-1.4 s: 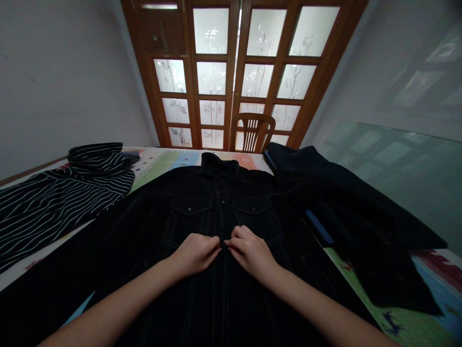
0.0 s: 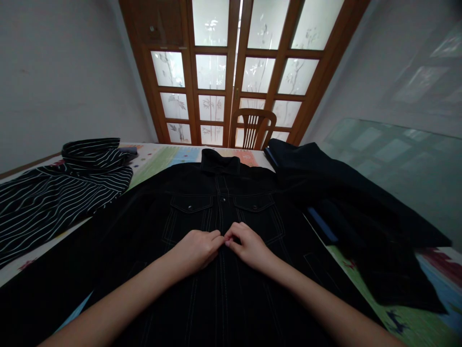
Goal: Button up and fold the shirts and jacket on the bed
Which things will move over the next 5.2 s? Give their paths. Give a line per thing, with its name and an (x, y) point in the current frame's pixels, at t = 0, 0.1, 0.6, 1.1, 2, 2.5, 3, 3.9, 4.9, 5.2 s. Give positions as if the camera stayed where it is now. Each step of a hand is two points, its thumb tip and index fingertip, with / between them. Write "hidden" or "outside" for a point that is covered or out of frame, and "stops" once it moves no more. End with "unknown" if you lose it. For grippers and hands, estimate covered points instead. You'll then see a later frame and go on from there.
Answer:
black denim jacket: (223, 243) (224, 243) (223, 242) (224, 243) (226, 246) (225, 245) (225, 246) (227, 250) (234, 251) (231, 244)
left hand: (215, 248)/(220, 248) (215, 251)/(222, 248) (212, 261)/(222, 250) (215, 261)/(223, 249) (217, 260)/(228, 253) (217, 261)/(227, 250) (216, 257)/(223, 249) outside/(216, 336) (234, 337)/(238, 346) (226, 337)/outside
right hand: (228, 242)/(225, 245) (228, 242)/(225, 244) (229, 240)/(225, 239) (228, 240)/(225, 234) (227, 241)/(224, 234) (228, 237)/(223, 235) (234, 240)/(226, 242) outside/(252, 337) (263, 341)/(252, 334) (249, 337)/(239, 344)

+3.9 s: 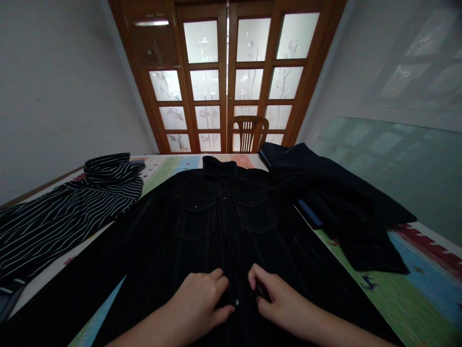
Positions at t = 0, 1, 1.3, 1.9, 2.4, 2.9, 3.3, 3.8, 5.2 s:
left hand: (229, 310)/(226, 300) (239, 298)/(243, 304) (233, 300)/(234, 311) (230, 308)/(231, 315) (229, 306)/(232, 315) (233, 301)/(234, 310) (235, 300)/(238, 308) (237, 295)/(240, 295) (226, 324)/(247, 309)
right hand: (262, 305)/(253, 295) (260, 297)/(251, 290) (251, 296)/(243, 300) (251, 296)/(246, 303) (253, 302)/(250, 310) (255, 303)/(250, 307) (250, 298)/(246, 300) (248, 295)/(244, 299) (242, 289)/(242, 292)

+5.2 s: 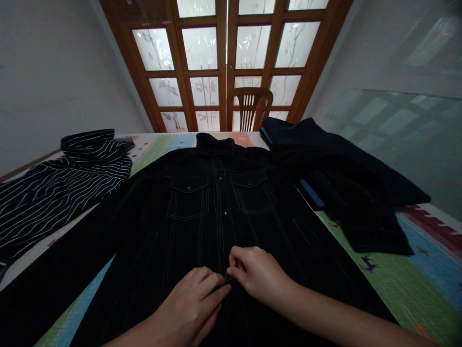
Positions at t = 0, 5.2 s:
black denim jacket: (224, 214) (225, 234)
right hand: (233, 270)/(233, 273) outside

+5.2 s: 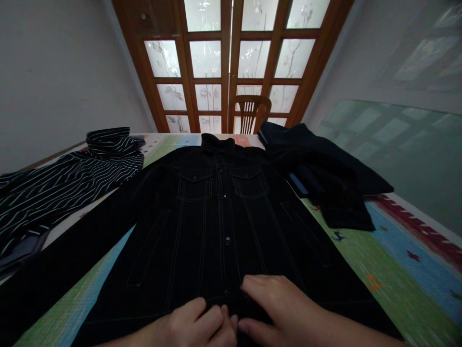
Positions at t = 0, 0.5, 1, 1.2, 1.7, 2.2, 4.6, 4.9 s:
right hand: (246, 325)/(246, 312) (241, 319)/(248, 312) (245, 317)/(250, 328) (252, 327)/(247, 330) unknown

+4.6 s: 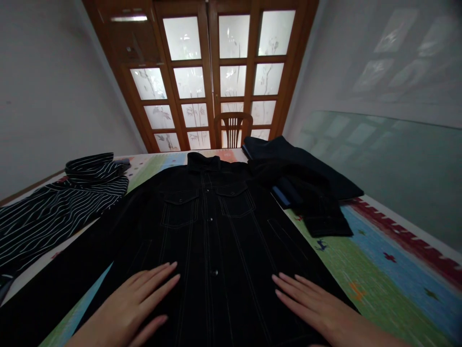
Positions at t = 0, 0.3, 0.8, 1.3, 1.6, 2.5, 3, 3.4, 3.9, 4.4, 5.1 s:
left hand: (171, 309)/(189, 274) (206, 255)/(212, 227) (201, 218)/(201, 200) (190, 198)/(187, 188) (186, 188)/(179, 182) (182, 174)/(175, 174) (190, 177)/(189, 171) (195, 173)/(189, 169) (196, 170)/(193, 165) (189, 163)/(188, 162) (184, 166)/(184, 165)
right hand: outside/(279, 294) (253, 285)/(239, 248) (223, 212)/(224, 197) (218, 190)/(224, 181) (219, 182)/(225, 175) (226, 168)/(231, 164) (219, 172)/(218, 168) (217, 171)/(219, 166) (220, 164)/(222, 165) (213, 164)/(214, 168) (202, 170)/(204, 174)

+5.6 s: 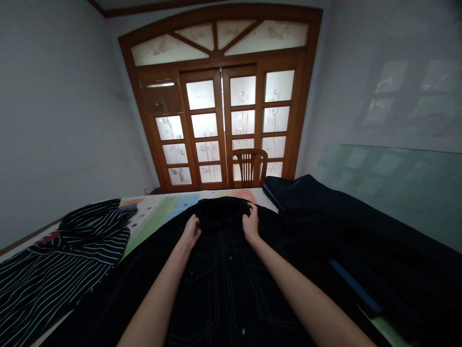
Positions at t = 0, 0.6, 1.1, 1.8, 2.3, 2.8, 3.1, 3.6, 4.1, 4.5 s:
left hand: (202, 217)/(203, 216) (217, 216)/(213, 226) (219, 224)/(220, 229) (225, 216)/(219, 213) (215, 214)/(217, 211) (213, 215)/(217, 212) (211, 217)/(216, 219) (209, 212)/(214, 218) (211, 210)/(212, 222) (198, 209)/(201, 219)
right hand: (247, 215)/(247, 199) (227, 213)/(221, 197) (226, 212)/(218, 211) (230, 204)/(223, 203) (233, 199)/(227, 203) (221, 212)/(215, 206) (220, 213)/(214, 213) (220, 212)/(214, 209) (221, 212)/(217, 214) (237, 214)/(231, 201)

